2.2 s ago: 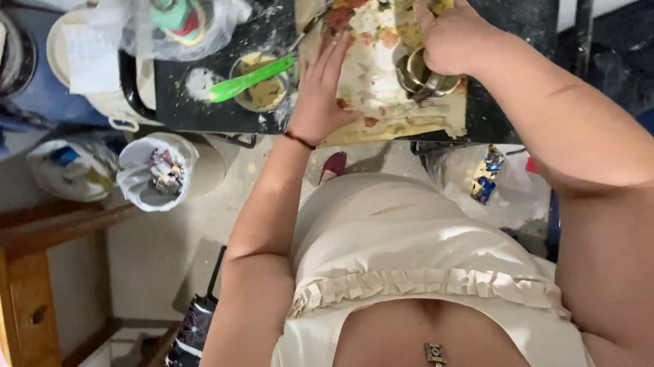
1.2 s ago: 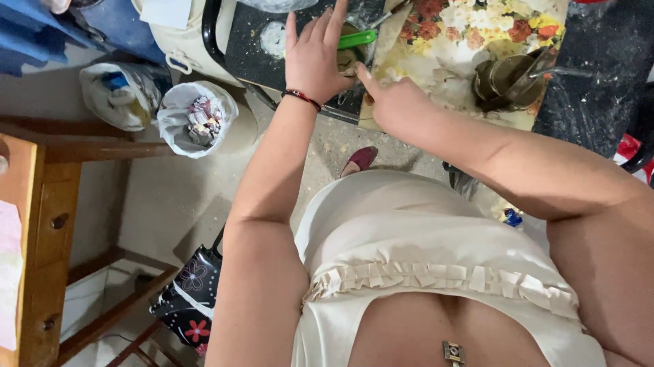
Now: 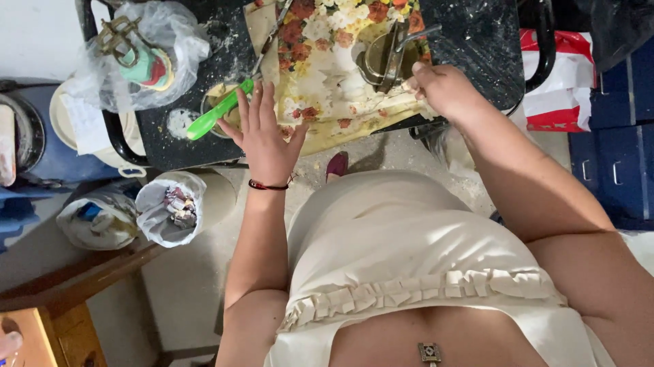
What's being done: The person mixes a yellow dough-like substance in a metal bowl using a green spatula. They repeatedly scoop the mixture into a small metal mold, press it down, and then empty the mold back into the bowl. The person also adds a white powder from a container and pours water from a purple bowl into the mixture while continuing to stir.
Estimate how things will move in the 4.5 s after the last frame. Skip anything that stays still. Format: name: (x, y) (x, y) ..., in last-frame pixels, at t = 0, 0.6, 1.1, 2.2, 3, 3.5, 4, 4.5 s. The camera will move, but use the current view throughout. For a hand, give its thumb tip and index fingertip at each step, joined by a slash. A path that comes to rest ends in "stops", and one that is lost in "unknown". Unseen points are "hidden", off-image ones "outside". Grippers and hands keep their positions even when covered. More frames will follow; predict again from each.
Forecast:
brass mold with clamp: (388, 59) (388, 59) (388, 59) (420, 70) outside outside outside outside
left hand: (306, 122)/(269, 85) (260, 124)/(208, 75) (267, 117)/(205, 78) (363, 119)/(356, 67) outside outside outside outside
right hand: (416, 66)/(410, 89) (282, 122)/(244, 116) (274, 132)/(242, 117) (434, 70)/(454, 45) outside outside outside outside

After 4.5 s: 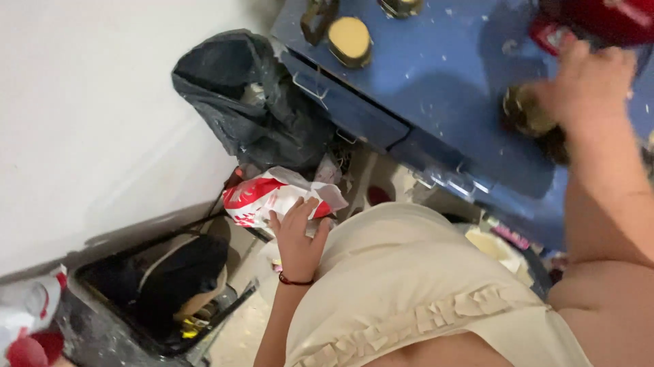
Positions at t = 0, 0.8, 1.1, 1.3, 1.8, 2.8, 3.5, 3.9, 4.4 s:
brass mold filled with yellow plaster: (350, 42) (335, 86) (276, 288) outside outside stops
left hand: (326, 219)/(319, 203) (294, 321)/(280, 314) outside outside outside outside outside outside outside
right hand: (531, 82)/(566, 60) (345, 113)/(335, 68) (291, 302)/(262, 275) outside outside outside outside outside outside

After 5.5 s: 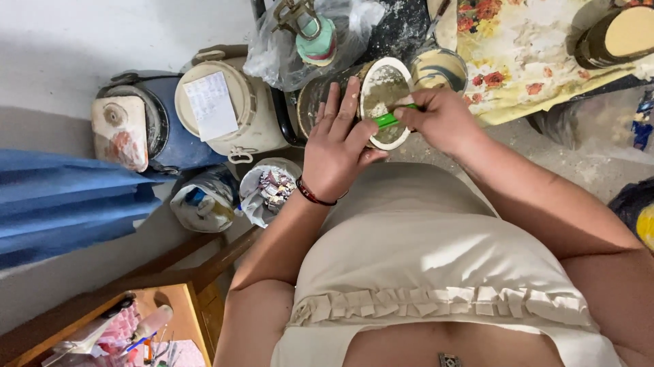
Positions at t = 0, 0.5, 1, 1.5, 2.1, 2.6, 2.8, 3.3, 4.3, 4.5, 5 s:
green spatula: (390, 118) (414, 108) (471, 91) (391, 98) (397, 126) (420, 109) (479, 81) (488, 77) (404, 114) (419, 103) (459, 89)
left hand: (396, 151)/(372, 125) (395, 146)/(370, 123) (387, 141)/(361, 117) (397, 148)/(373, 125) (402, 154)/(380, 133) (395, 146)/(373, 128) (391, 143)/(365, 119) (384, 146)/(357, 123) (399, 152)/(373, 131) (396, 151)/(373, 130) (385, 149)/(358, 127)
right hand: (400, 109)/(403, 118) (439, 101)/(439, 99) (487, 105)/(482, 93) (406, 104)/(399, 98) (409, 121)/(408, 120) (448, 102)/(445, 99) (514, 75)/(508, 73) (505, 89)/(507, 80) (422, 108)/(420, 105) (452, 94)/(446, 93) (474, 94)/(469, 84)

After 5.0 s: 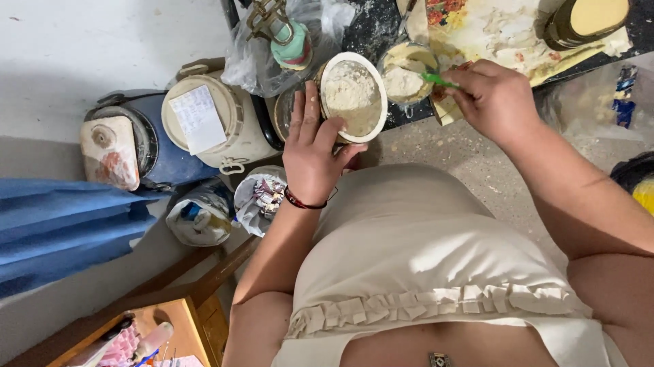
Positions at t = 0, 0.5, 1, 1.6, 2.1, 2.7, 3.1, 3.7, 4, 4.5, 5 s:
green spatula: (433, 79) (441, 77) (463, 60) (368, 122) (411, 81) (447, 65) (419, 86) stops
white-rimmed powder jar: (339, 100) (339, 103) (337, 103) (339, 111) (339, 107) (312, 106) outside outside outside outside outside
purple bowl: hidden hidden hidden hidden hidden hidden outside outside outside outside (448, 36)
left hand: (368, 144)/(340, 125) (366, 145)/(339, 129) (366, 146)/(340, 127) (381, 149)/(359, 132) (373, 149)/(354, 125) (328, 155)/(299, 140) (190, 26)/(139, 9) outside outside (356, 83)/(348, 63) (357, 78)/(353, 57)
right hand: (451, 83)/(446, 74) (454, 78)/(452, 73) (477, 54)/(475, 60) (379, 124)/(383, 124) (448, 69)/(448, 75) (457, 64)/(461, 67) (438, 61)/(428, 68) outside outside (460, 30)/(478, 11) (458, 71)/(476, 54)

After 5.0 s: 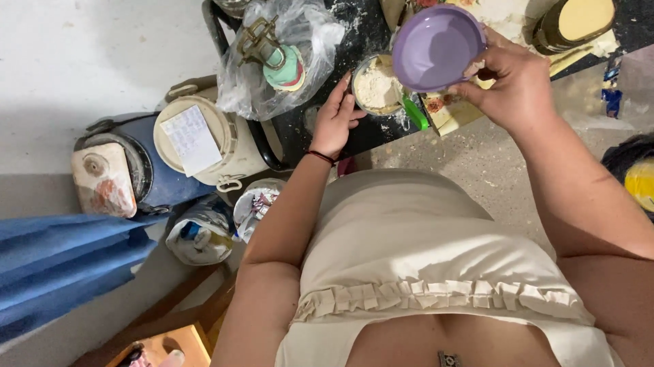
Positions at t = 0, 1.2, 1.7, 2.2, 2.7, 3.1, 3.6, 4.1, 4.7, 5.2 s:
green spatula: (413, 110) (413, 110) (413, 110) (413, 110) (413, 110) (419, 97) (410, 103) (415, 77) (417, 73) (412, 103)
purple bowl: (438, 48) (436, 40) (435, 38) outside hidden hidden hidden hidden hidden hidden
left hand: (351, 96)/(346, 74) (357, 132)/(349, 103) (359, 132)/(351, 104) (343, 138)/(340, 117) (337, 132)/(335, 117) (385, 120)/(355, 58) (390, 117)/(361, 58) (388, 118)/(360, 57) (387, 108)/(364, 67) (385, 118)/(364, 57)
right hand: (452, 86)/(469, 69) (452, 78)/(472, 69) (449, 75)/(466, 58) outside outside (405, 102)/(401, 90) (396, 113)/(388, 101) (400, 90)/(401, 85) (402, 87)/(397, 80) (407, 107)/(385, 99)

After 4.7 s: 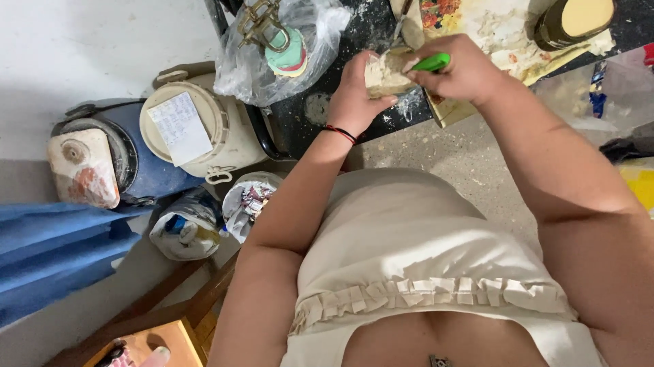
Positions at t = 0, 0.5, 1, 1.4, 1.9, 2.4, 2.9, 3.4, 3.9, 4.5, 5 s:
green spatula: (428, 63) (422, 94) (413, 97) (413, 97) (413, 97) (413, 97) (413, 97) (413, 97) (413, 97) (413, 97) (412, 106)
purple bowl: hidden hidden outside outside (443, 7) (442, 31) (439, 31) (439, 29) outside hidden hidden
left hand: (393, 99)/(373, 56) (392, 109)/(373, 46) (385, 116)/(362, 60) (371, 129)/(349, 85) (386, 122)/(360, 79) (390, 139)/(364, 88) (389, 141)/(366, 89) (389, 139)/(366, 89) (386, 135)/(365, 87) (370, 136)/(354, 93) (395, 111)/(367, 40)
right hand: (411, 78)/(406, 71) (415, 98)/(394, 89) outside outside (449, 51)/(465, 30) (452, 73)/(469, 53) (453, 69)/(470, 54) (450, 69)/(469, 51) (461, 24)/(478, 15) outside (407, 111)/(393, 90)

